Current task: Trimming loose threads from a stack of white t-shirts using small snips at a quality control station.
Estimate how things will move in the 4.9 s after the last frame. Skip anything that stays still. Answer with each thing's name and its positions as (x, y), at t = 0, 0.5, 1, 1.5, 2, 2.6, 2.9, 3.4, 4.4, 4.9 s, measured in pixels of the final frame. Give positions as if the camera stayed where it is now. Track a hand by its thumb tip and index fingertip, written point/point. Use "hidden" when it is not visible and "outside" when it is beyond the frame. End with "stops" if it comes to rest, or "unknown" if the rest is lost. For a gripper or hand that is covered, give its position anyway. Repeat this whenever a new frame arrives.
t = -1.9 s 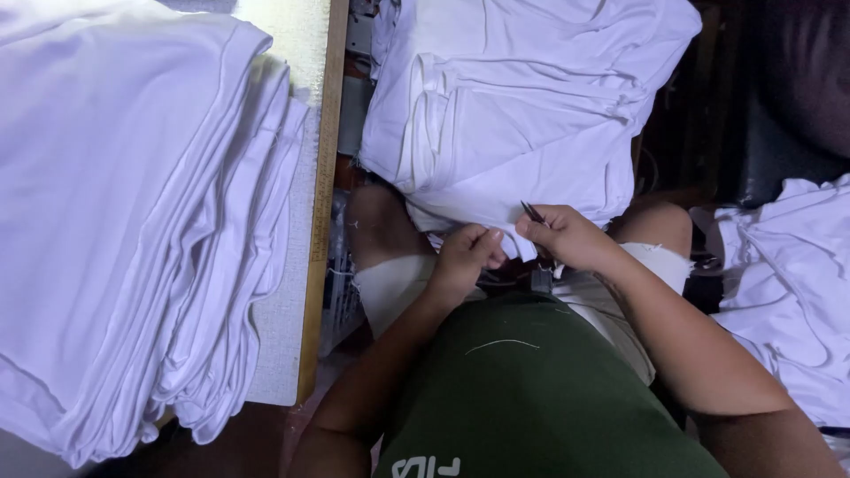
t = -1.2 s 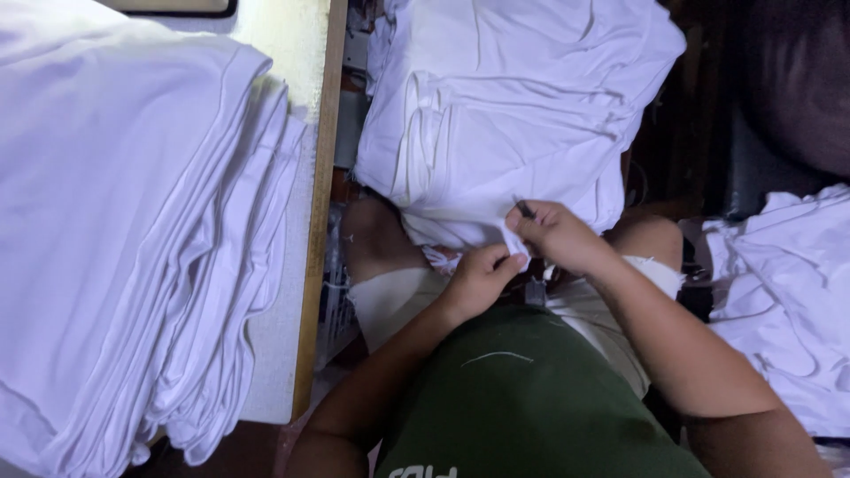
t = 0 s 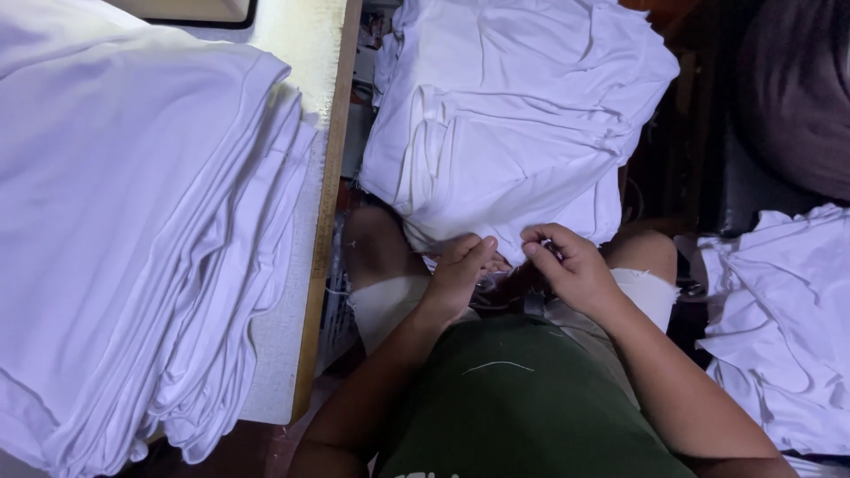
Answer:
pink thread snips: (551, 248) (543, 270) (554, 271) (560, 261) (546, 269) stops
left hand: (497, 232)/(496, 253) (514, 243)/(508, 260) (518, 256)/(512, 273) (513, 251)/(510, 265) (514, 253)/(511, 271) (507, 258)/(507, 275) stops
right hand: (527, 246)/(523, 238) (528, 269)/(524, 265) (533, 269)/(531, 254) (553, 265)/(549, 252) (534, 279)/(541, 259) (532, 278)/(541, 259) (529, 277)/(537, 261) (534, 274)/(540, 265) stops

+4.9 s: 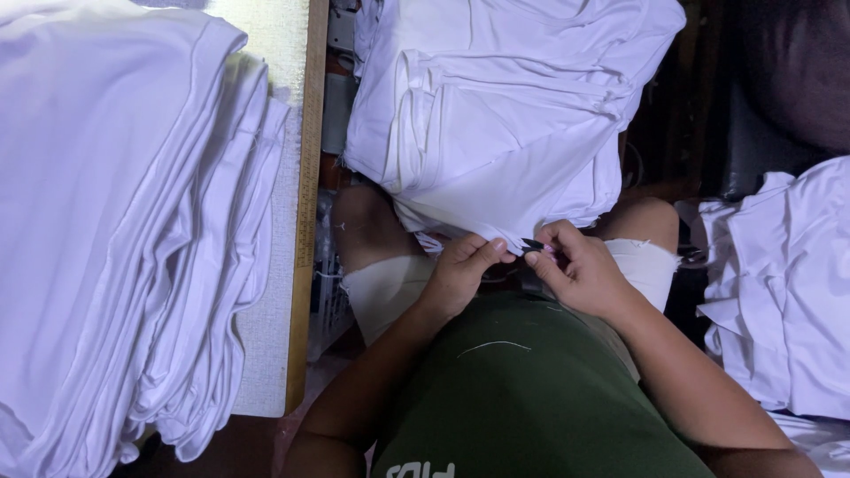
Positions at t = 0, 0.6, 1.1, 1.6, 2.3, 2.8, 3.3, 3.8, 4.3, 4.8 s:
pink thread snips: (543, 248) (539, 245) (537, 245) (533, 245) (530, 245) (546, 227) (574, 240) (538, 236) (537, 233) (529, 206)
left hand: (500, 239)/(506, 251) (500, 238)/(508, 254) (500, 246)/(506, 258) (503, 248)/(507, 258) (504, 248)/(509, 261) (501, 247)/(501, 268) (426, 122)/(413, 90) (477, 240)/(479, 243) (482, 232)/(475, 252) (483, 223)/(491, 223)
right hand: (531, 256)/(541, 246) (526, 256)/(538, 242) (525, 251)/(536, 247) (516, 258)/(531, 241) (516, 255)/(529, 240) (536, 228)/(540, 229) (558, 235)/(562, 245) (515, 233)/(528, 239) (510, 229)/(512, 225) (504, 211)/(507, 224)

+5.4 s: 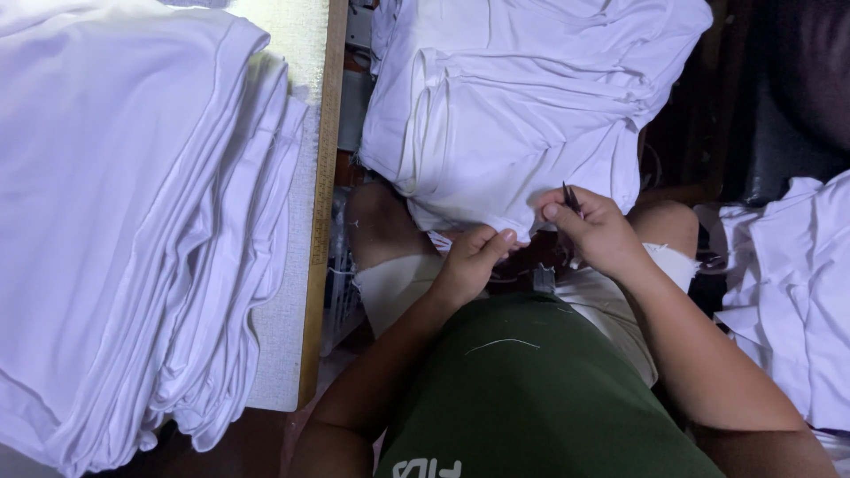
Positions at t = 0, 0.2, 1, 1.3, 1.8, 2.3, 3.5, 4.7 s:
pink thread snips: (574, 204) (561, 226) (545, 243) (556, 232) (524, 243) (545, 212) (549, 239) (570, 229)
left hand: (518, 231)/(518, 248) (515, 234)/(514, 252) (464, 231)/(472, 241) (492, 240)/(493, 238) (494, 240)/(499, 247) (515, 241)/(512, 226) (520, 237)/(510, 248) (506, 221)/(499, 235)
right hand: (544, 204)/(538, 203) (535, 226)/(528, 221) (525, 237)/(524, 240) (539, 228)/(535, 235) (507, 249)/(507, 227) (520, 225)/(519, 229) (527, 240)/(528, 236) (563, 230)/(565, 221)

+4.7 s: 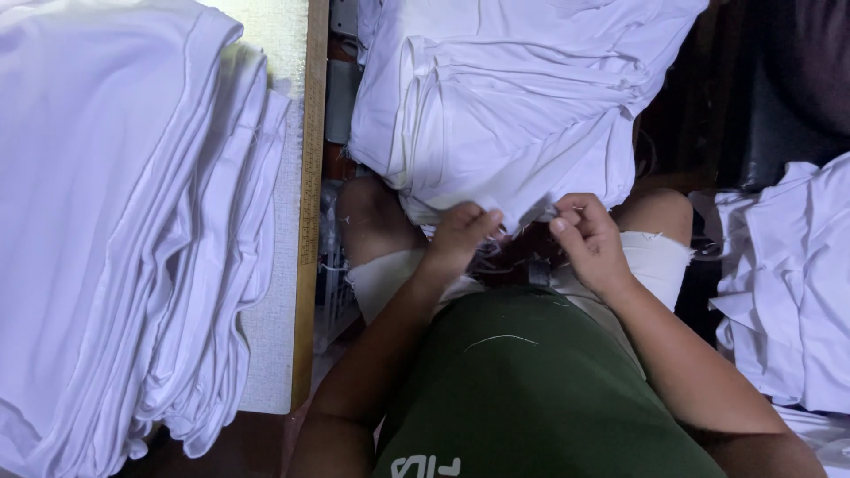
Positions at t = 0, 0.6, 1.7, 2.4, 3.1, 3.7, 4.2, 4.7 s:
pink thread snips: (566, 219) (543, 226) (545, 210) (571, 212) (539, 214) (548, 226) (543, 228) (523, 211)
left hand: (500, 212)/(493, 227) (488, 240)/(489, 241) (491, 195)/(492, 219) (500, 193)/(495, 219) (505, 201)/(502, 220) (472, 126)/(448, 94) (486, 229)/(484, 232) (472, 190)/(470, 211)
right hand: (559, 220)/(560, 210) (523, 223)/(522, 215) (526, 209)/(524, 203) (562, 215)/(563, 209) (527, 221)/(532, 209) (525, 222)/(532, 218) (520, 225)/(516, 226) (506, 212)/(497, 192)

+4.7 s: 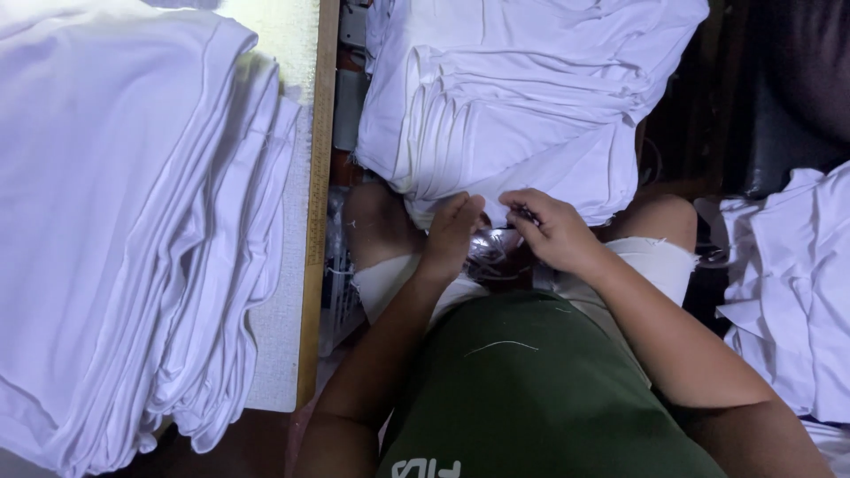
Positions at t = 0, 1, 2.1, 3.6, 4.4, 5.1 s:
pink thread snips: (527, 215) (533, 211) (534, 214) (538, 216) (532, 217) (555, 257)
left hand: (477, 195)/(475, 215) (496, 195)/(498, 211) (499, 197)/(500, 216) (500, 207)/(499, 231) (503, 206)/(500, 231) (508, 127)/(473, 80)
right hand: (510, 217)/(502, 196) (512, 212)/(516, 190) (526, 220)/(529, 204) (528, 225)/(535, 205) (523, 213)/(513, 198) (543, 264)/(550, 240)

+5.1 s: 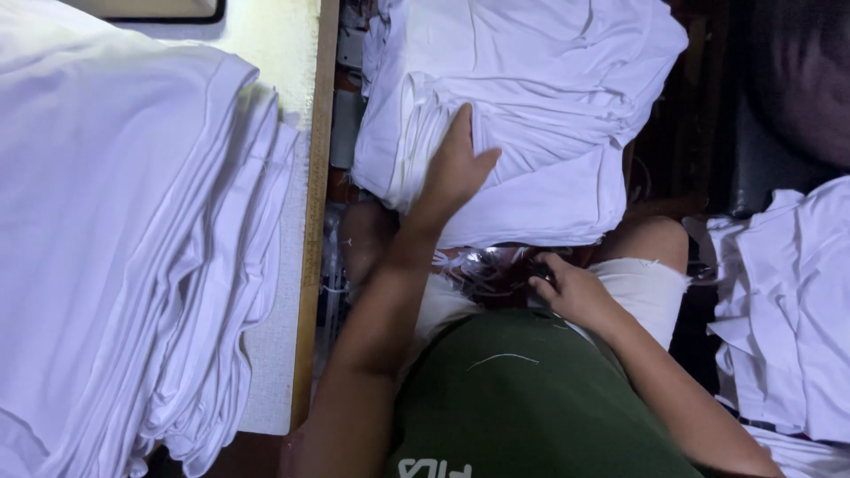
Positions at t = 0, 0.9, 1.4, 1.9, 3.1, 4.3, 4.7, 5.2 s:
pink thread snips: (545, 274) (395, 140) (280, 37) (280, 37) (280, 37) (280, 37) (280, 37) hidden
bunch of white t-shirts: (511, 106) (492, 89) (484, 81) (494, 87) (503, 109) (513, 92) (549, 59) hidden
left hand: (497, 149)/(463, 104) (463, 146)/(404, 94) (455, 140)/(435, 119) (491, 235)/(473, 212) (398, 179)/(404, 163) (458, 107)/(423, 81) (525, 196)/(507, 176) unknown
right hand: (533, 280)/(540, 257) (279, 69)/(233, 57) (485, 158)/(478, 82) (498, 140)/(489, 115) (564, 141)/(560, 105) (459, 103)/(455, 90) (545, 16)/(536, 6) unknown

